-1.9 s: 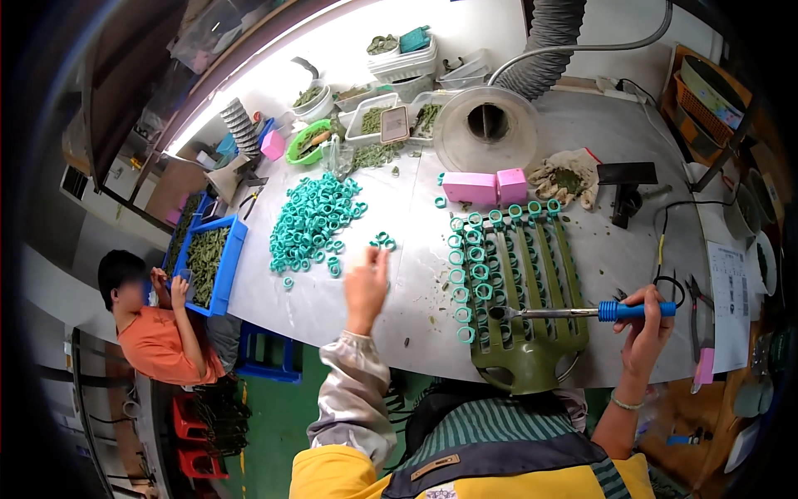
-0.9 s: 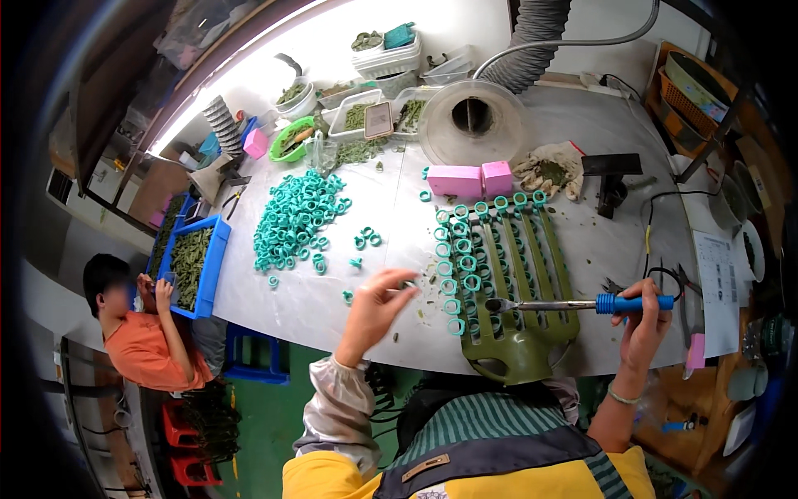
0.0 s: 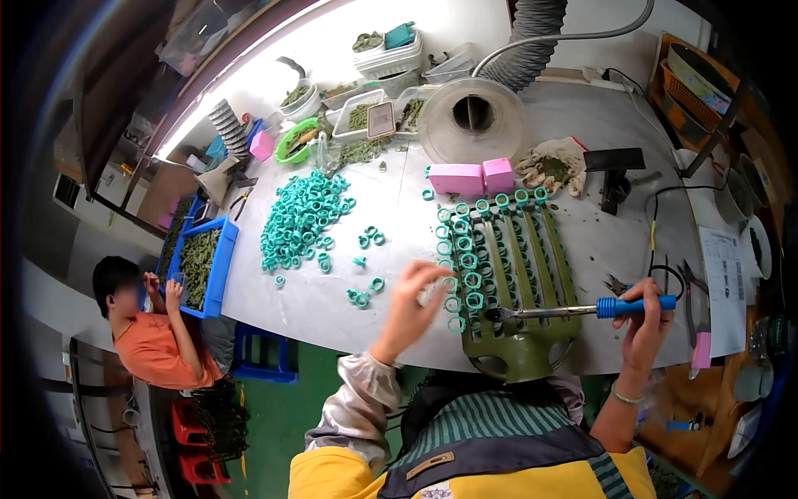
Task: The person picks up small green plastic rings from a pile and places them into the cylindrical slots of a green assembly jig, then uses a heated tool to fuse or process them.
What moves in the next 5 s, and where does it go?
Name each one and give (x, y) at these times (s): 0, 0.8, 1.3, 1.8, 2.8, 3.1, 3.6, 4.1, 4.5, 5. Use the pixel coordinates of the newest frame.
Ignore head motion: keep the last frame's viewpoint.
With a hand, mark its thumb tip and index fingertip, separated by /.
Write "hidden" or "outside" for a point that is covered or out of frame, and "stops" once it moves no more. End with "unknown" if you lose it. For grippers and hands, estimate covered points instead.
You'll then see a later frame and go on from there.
blue-handled soldering iron: (581, 311) (581, 317) (583, 318) (593, 304) (572, 246) (579, 257) (579, 261) stops
teal plastic ring: (377, 284) (467, 325) (475, 328) (476, 321) stops
teal plastic ring: hidden hidden hidden (359, 301) (482, 225) stops
teal plastic ring: hidden hidden hidden hidden hidden hidden (369, 251) (417, 256) (430, 259) (392, 272)
left hand: (448, 293)/(450, 277) (465, 335)/(476, 317) (477, 334)/(487, 316) (362, 306)/(359, 295) (477, 234)/(486, 219) (373, 234)/(375, 228) (369, 255)/(371, 247) (419, 261)/(421, 247) (435, 265)/(433, 252) (397, 274)/(392, 267)
right hand: (648, 289)/(632, 301) (646, 293)/(628, 306) (648, 292)/(630, 307) (666, 284)/(649, 295) (631, 237)/(615, 243) (645, 249)/(629, 254) (646, 251)/(630, 257) (652, 255)/(635, 260) stops

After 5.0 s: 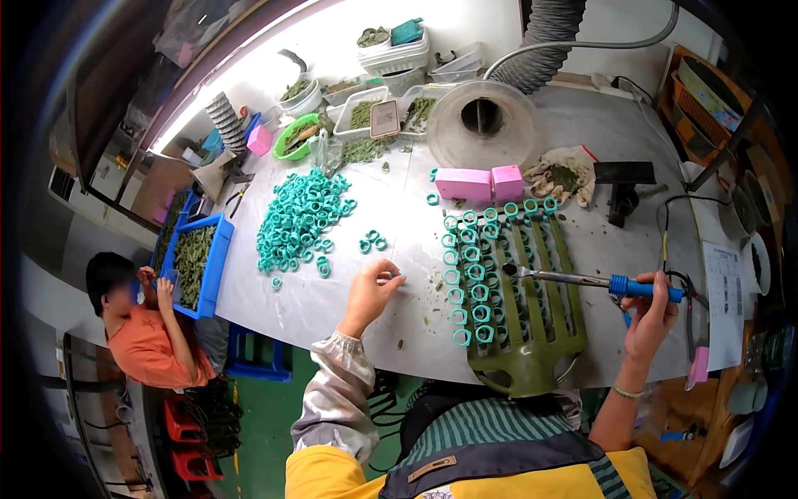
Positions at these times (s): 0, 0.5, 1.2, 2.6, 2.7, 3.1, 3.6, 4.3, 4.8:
blue-handled soldering iron: (594, 282) (590, 275) (594, 282) (591, 290) (588, 288) (600, 295) (604, 300) (607, 300) (610, 304)
pile of teal plastic rings: (302, 218) (302, 218) (302, 218) (302, 218) (302, 218) (302, 218) (304, 220) (333, 214) (336, 214)
teal plastic ring: (397, 277) (482, 253) (496, 248) stops
teal plastic ring: (359, 296) (359, 296) (359, 296) (496, 269) stops
left hand: (402, 279)/(397, 272) (480, 262)/(487, 244) (446, 244)/(446, 237) (494, 279)/(502, 262) (498, 277)/(506, 262) (494, 274)/(496, 251) (267, 253)/(255, 252) (373, 247)/(373, 243) (411, 254)/(402, 250)
right hand: (661, 276)/(643, 282) (651, 272)/(632, 279) (661, 277)/(644, 282) (652, 283)/(635, 288) (646, 281)/(628, 289) (665, 287)/(650, 290) (679, 287)/(664, 296) (682, 288)/(663, 299) (684, 294)/(665, 302)

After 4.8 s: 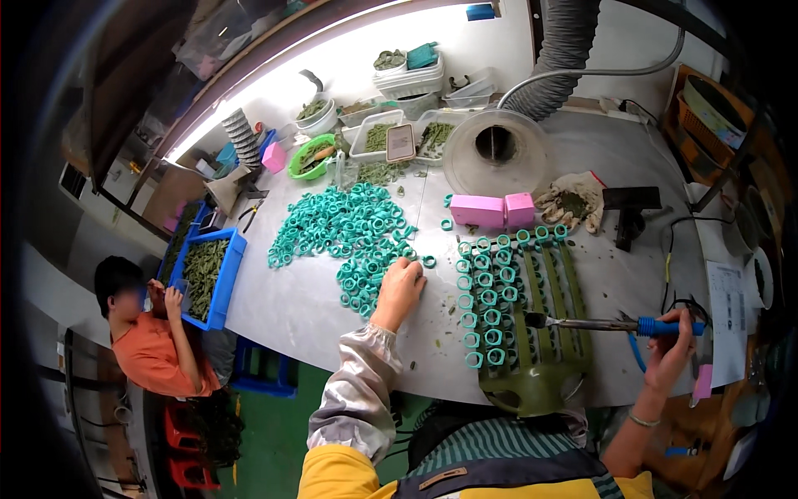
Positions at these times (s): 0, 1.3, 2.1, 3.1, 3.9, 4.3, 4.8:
blue-handled soldering iron: (616, 326) (612, 325) (623, 323) (611, 330) (611, 337) (612, 340) (600, 335)
teal plastic ring: hidden (427, 302) (415, 318) (519, 314) (512, 311) stops
teal plastic ring: hidden hidden hidden hidden (399, 286) (479, 328) (513, 332)
left hand: (424, 278)/(415, 274) (433, 311)/(425, 303) (421, 327)/(427, 310) (512, 322)/(524, 307) (400, 295)/(406, 282) (474, 339)/(487, 320) (512, 341)/(522, 323)
right hand: (687, 313)/(669, 322) (683, 310)/(667, 318) (695, 310)/(679, 316) (671, 316)/(653, 328) (680, 320)/(662, 331) (679, 325)/(662, 336) (654, 321)/(637, 329)

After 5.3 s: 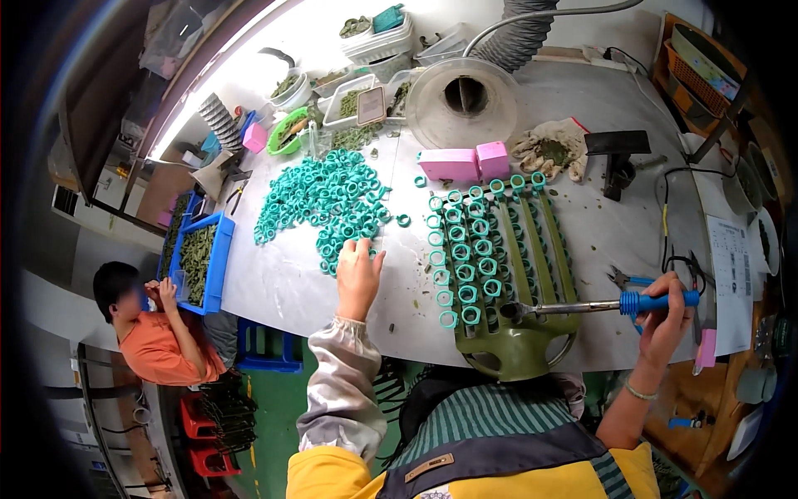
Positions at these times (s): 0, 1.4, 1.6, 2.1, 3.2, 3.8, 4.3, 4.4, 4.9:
blue-handled soldering iron: (601, 306) (614, 309) (623, 302) (624, 289) (595, 238) (599, 240) (596, 245) (600, 247) (591, 245)
teal plastic ring: (372, 252) (499, 312) (491, 308) stops
teal plastic ring: (403, 220) (403, 220) (403, 220) (405, 219) (483, 207) (500, 198) (498, 204) stops
teal plastic ring: hidden hidden hidden hidden hidden hidden (385, 188) (408, 185) (502, 226)
left hand: (378, 256)/(369, 246) (499, 323)/(508, 303) (514, 385)/(534, 353) (400, 231)/(407, 215) (484, 219)/(491, 202) (500, 205)/(504, 190) (388, 194)/(381, 191) (408, 192)/(404, 185) (499, 234)/(509, 216)
right hand: (675, 282)/(656, 298) (681, 290)/(660, 303) (696, 293)/(676, 297) (702, 284)/(680, 294) (660, 241)/(642, 244) (665, 242)/(647, 246) (669, 246)/(649, 250) (672, 248)/(651, 252) (648, 246)/(629, 252)

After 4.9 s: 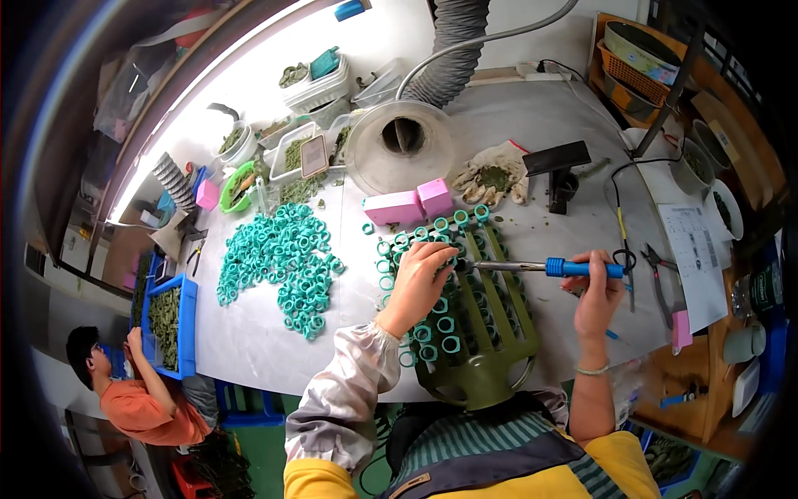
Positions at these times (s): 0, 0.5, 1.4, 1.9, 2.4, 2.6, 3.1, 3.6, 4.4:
blue-handled soldering iron: (540, 266) (554, 277) (558, 282) (559, 285) (559, 293) (561, 293) (565, 294) (567, 297) (570, 306)
teal plastic ring: hidden hidden hidden hidden (337, 256) (337, 256) (342, 264) (439, 302) (460, 296)
teal plastic ring: hidden hidden hidden hidden hidden hidden hidden (358, 284) (355, 268)
left hand: (448, 270)/(455, 252) (351, 221)/(345, 225) (453, 292)/(457, 274) (458, 287)/(464, 269) (338, 273)/(342, 262) (331, 270)/(333, 263) (350, 266)/(342, 261) (442, 311)/(449, 292) (364, 268)/(364, 257)
right hand: (597, 254)/(579, 264) (624, 258)/(607, 267) (625, 266)/(607, 273) (622, 267)/(605, 275) (630, 270)/(611, 283) (634, 270)/(613, 284) (642, 272)/(622, 285) (637, 276)/(617, 287) (642, 281)/(623, 293)

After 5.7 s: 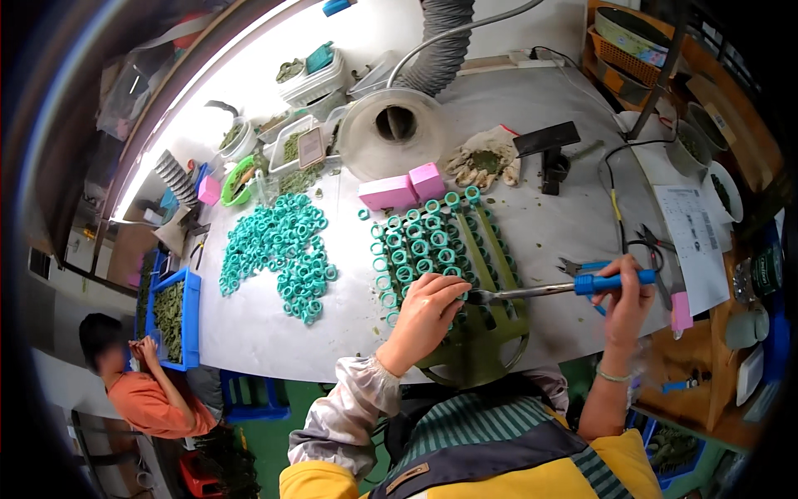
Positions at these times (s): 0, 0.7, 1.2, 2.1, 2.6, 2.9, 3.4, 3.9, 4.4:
blue-handled soldering iron: (561, 288) (571, 293) (574, 296) (562, 302) (582, 299) (580, 277) (561, 234) (546, 225) (565, 243)
teal plastic ring: hidden (337, 275) (355, 295) (466, 316) stops
teal plastic ring: hidden hidden hidden hidden (324, 292) (339, 268) (435, 227) (455, 219) (456, 216)
left hand: (459, 305)/(469, 286) (337, 281)/(337, 269) (358, 295)/(360, 288) (463, 324)/(471, 305) (317, 295)/(323, 287) (342, 271)/(335, 272) (435, 237)/(440, 223) (456, 227)/(462, 210) (308, 262)/(303, 262)
right hand: (627, 263)/(608, 275) (644, 266)/(624, 280) (649, 267)/(629, 285) (627, 274)/(608, 289) (658, 267)/(639, 279) (654, 254)/(635, 266) (626, 224)/(611, 228) (601, 216)/(583, 223) (638, 229)/(620, 236)

